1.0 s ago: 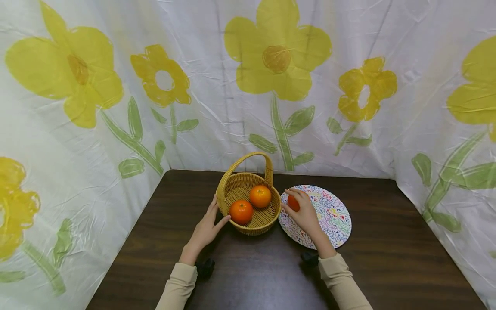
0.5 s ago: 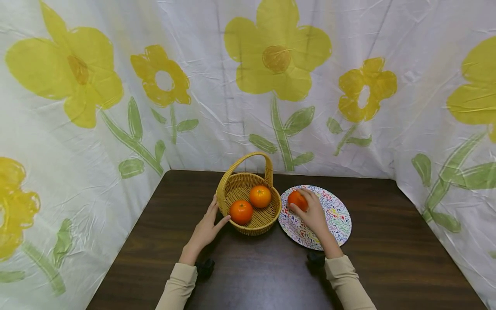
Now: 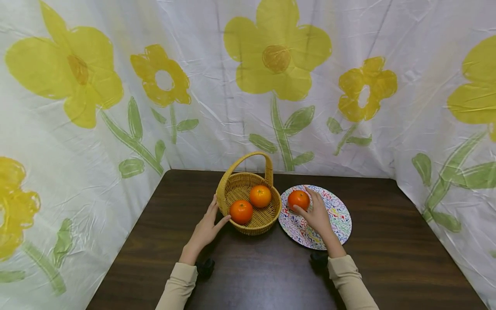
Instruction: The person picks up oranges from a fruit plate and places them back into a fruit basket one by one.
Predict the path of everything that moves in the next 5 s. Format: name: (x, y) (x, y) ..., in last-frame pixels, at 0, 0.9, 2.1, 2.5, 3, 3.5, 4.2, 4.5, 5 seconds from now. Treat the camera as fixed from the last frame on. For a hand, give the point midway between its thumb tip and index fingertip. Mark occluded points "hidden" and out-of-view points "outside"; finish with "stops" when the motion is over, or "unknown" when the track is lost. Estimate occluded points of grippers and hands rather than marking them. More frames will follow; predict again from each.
orange: (298, 201) (298, 201) (295, 197) (292, 194) (286, 194) (278, 197) (266, 205) (264, 209) (262, 211)
right hand: (296, 197) (296, 197) (292, 193) (289, 192) (283, 191) (274, 194) (262, 203) (259, 206) (257, 208)

